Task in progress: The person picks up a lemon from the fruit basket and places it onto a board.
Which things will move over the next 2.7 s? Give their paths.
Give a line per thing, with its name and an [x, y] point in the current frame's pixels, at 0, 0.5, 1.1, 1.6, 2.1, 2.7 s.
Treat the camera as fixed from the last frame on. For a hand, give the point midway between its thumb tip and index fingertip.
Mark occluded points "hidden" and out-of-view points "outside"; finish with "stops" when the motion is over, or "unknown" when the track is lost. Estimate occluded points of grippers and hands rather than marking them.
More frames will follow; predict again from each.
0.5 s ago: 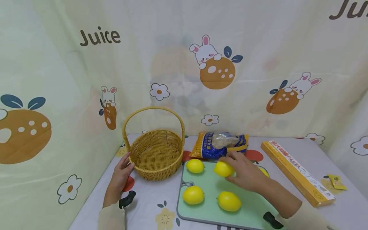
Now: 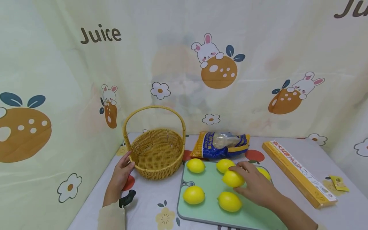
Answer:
yellow lemon: [233, 179] [243, 186] [253, 195] [262, 201] [267, 203] [267, 204]
right hand: [235, 177] [245, 185] [253, 193] [262, 199] [266, 202] [266, 204]

